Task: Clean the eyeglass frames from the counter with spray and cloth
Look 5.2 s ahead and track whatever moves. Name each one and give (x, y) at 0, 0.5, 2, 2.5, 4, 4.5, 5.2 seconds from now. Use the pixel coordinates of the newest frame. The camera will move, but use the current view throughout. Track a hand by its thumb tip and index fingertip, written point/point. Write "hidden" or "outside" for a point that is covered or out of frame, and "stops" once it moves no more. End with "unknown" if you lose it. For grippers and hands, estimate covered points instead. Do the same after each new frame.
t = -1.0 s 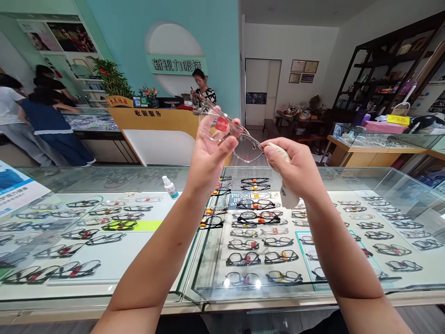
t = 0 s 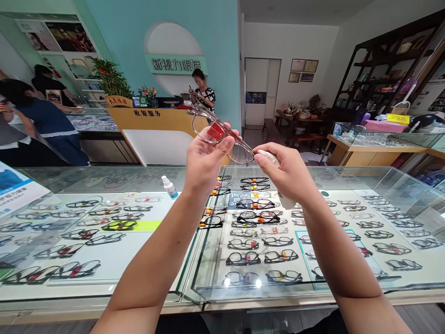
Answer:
clear-framed eyeglasses with red tag: (221, 135) (230, 136) (227, 179) (218, 203) (216, 188) stops
black-framed eyeglasses with orange accents: (220, 191) (220, 191) (220, 191) (220, 191) (216, 195) (224, 187) (238, 199)
beige cleaning cloth: (277, 173) (276, 173) (284, 175) (279, 180) (273, 182) (273, 183) (272, 204)
left hand: (234, 139)/(229, 127) (245, 152)/(236, 132) (218, 183)/(215, 184) (212, 203)/(212, 203) (213, 190)/(215, 190) (227, 178)/(224, 181) (244, 189)/(242, 189)
right hand: (255, 156)/(251, 159) (248, 160)/(249, 159) (265, 163)/(259, 162) (264, 169)/(254, 169) (258, 173)/(251, 171) (262, 179)/(252, 174) (262, 195)/(260, 190)

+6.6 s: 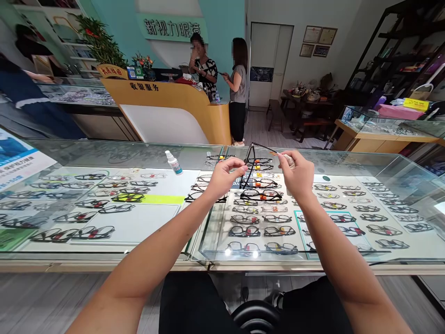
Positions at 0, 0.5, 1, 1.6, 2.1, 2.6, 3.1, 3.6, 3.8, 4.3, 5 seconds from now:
black-framed eyeglasses with orange accents: (250, 167) (248, 166) (252, 168) (236, 165) (257, 182) (256, 179) (250, 169) (254, 168) (256, 169) (268, 158) (276, 157)
beige cleaning cloth: (288, 165) (288, 162) hidden hidden (265, 187) (262, 183) (253, 168) (251, 163) (252, 163) (247, 164) (128, 136)
left hand: (249, 167)/(245, 170) (249, 167)/(242, 169) (253, 169)/(246, 171) (241, 158)/(234, 161) (260, 184)/(253, 185) (261, 181)/(253, 182) (255, 172)/(247, 173) (254, 172)/(251, 172) (253, 170)/(252, 171) (240, 160)/(240, 158) (144, 145)/(146, 139)
right hand: (280, 155)/(280, 158) (284, 155)/(282, 147) (259, 173)/(252, 169) (263, 172)/(260, 173) (262, 169)/(261, 160) (263, 167)/(263, 161) (249, 178)/(248, 170) (250, 176)/(250, 173) (251, 174)/(253, 174) (269, 159)/(269, 162) (276, 156)/(279, 159)

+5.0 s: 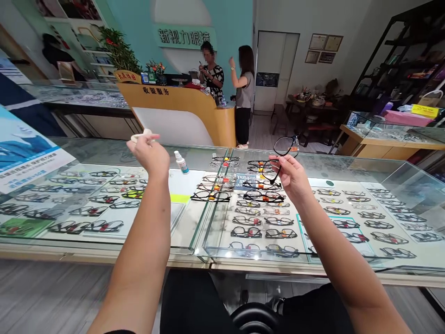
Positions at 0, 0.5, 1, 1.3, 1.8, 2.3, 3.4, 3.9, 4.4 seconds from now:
black-framed eyeglasses with orange accents: (279, 159) (276, 160) (277, 159) (275, 160) (266, 167) (255, 174) (261, 170) stops
beige cleaning cloth: (143, 136) (167, 165) (191, 169) (218, 176) (230, 189) (235, 181) (244, 188) (209, 172) (193, 163)
small spray bottle with blue liquid: (181, 162) (179, 160) (182, 148) (216, 154) (230, 171) (234, 173) (245, 184) (212, 149) (190, 155)
left hand: (156, 145)/(158, 140) (194, 167)/(182, 164) (193, 151)/(190, 148) (226, 166)/(219, 157) (213, 142)/(226, 177) (238, 162)/(236, 183) (253, 176)/(242, 195) (217, 150)/(215, 152) (197, 157)/(193, 159)
right hand: (279, 158)/(282, 162) (277, 159)/(280, 163) (277, 158)/(280, 163) (275, 159)/(279, 165) (267, 166)/(269, 172) (257, 174)/(260, 181) (264, 167)/(264, 173) stops

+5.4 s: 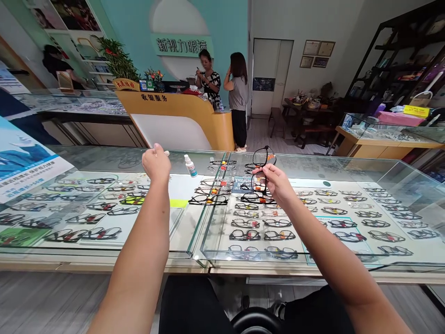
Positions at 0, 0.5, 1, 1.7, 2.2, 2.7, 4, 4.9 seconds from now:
black-framed eyeglasses with orange accents: (260, 170) (263, 167) (261, 169) (256, 172) (254, 174) (256, 172) (250, 178) (249, 180)
beige cleaning cloth: (160, 152) (225, 162) (235, 176) (240, 177) (245, 187) (247, 187) (236, 175) (245, 169)
left hand: (156, 145)/(164, 153) (223, 151)/(221, 150) (239, 165)/(235, 160) (247, 173)/(244, 172) (252, 178)/(247, 178) (251, 179)/(247, 181) (240, 166)/(229, 167) (243, 164)/(236, 171)
right hand: (262, 167)/(263, 174) (265, 164)/(267, 171) (264, 167)/(265, 174) (257, 172)/(260, 178) (254, 177)/(259, 180) (257, 174)/(260, 178) (250, 178)/(255, 182) (244, 180)/(249, 186)

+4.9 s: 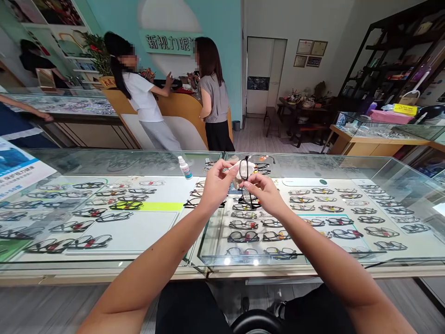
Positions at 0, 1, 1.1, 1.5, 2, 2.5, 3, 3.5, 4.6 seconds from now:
black-framed eyeglasses with orange accents: (247, 182) (244, 184) (245, 184) (245, 187) (248, 183) (246, 185) (251, 185) (246, 185) (252, 173)
beige cleaning cloth: (243, 171) (251, 169) (251, 170) (247, 180) (250, 172) (243, 180) (246, 177) (245, 179) (246, 190)
left hand: (241, 165)/(233, 173) (248, 175)/(243, 177) (249, 178)/(242, 179) (245, 171)/(238, 180) (247, 182)/(243, 170) (254, 183)/(243, 184) (241, 170)/(243, 179) (250, 176)/(241, 180) (253, 178)/(251, 189)
right hand: (242, 182)/(247, 187) (245, 186)/(245, 189) (245, 186)/(243, 190) (244, 192)/(241, 193) (251, 183)/(245, 183) (246, 188)/(242, 190) (250, 184)/(248, 190) (246, 188)/(241, 189) (255, 173)/(255, 178)

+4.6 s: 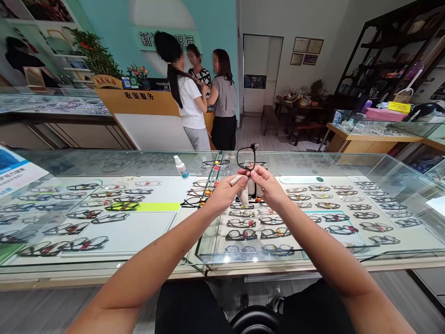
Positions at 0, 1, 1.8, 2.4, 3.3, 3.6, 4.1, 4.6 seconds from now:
black-framed eyeglasses with orange accents: (248, 172) (248, 171) (250, 171) (249, 171) (268, 144) (285, 134) (280, 131) (258, 95)
beige cleaning cloth: (243, 188) (244, 190) (248, 190) (245, 190) (218, 154) (226, 132) (225, 137) (192, 116)
left hand: (249, 176)/(247, 187) (250, 177)/(249, 176) (247, 174)/(251, 177) (245, 173)/(248, 178) (247, 150)/(236, 147) (272, 151)/(256, 84) (265, 150)/(251, 103) (242, 118)/(209, 66)
right hand: (250, 171)/(251, 176) (250, 172)/(252, 176) (252, 169)/(253, 175) (250, 172)/(250, 176) (270, 137)/(271, 147) (288, 121)/(290, 143) (293, 118)/(286, 129) (286, 119)/(308, 73)

